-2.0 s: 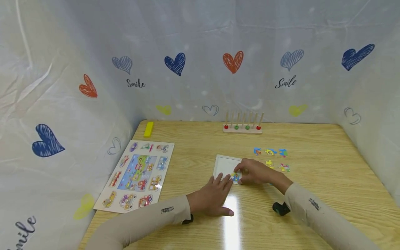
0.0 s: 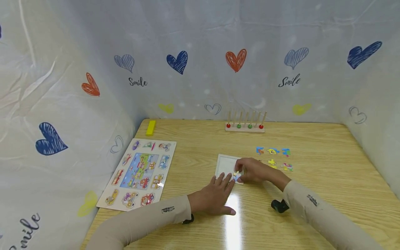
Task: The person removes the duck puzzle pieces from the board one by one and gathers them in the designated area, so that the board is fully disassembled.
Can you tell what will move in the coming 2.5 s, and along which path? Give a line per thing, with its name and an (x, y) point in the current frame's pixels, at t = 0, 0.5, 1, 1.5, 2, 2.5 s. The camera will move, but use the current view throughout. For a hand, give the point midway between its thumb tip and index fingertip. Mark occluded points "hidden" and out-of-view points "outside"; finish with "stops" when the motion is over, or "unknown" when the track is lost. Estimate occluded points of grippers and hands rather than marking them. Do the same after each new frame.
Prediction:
blue and yellow puzzle piece: (237, 177) (236, 175) (244, 168) (262, 167) (280, 171) (291, 179)
right hand: (236, 176) (235, 176) (242, 167) (260, 166) (278, 169) (290, 178)

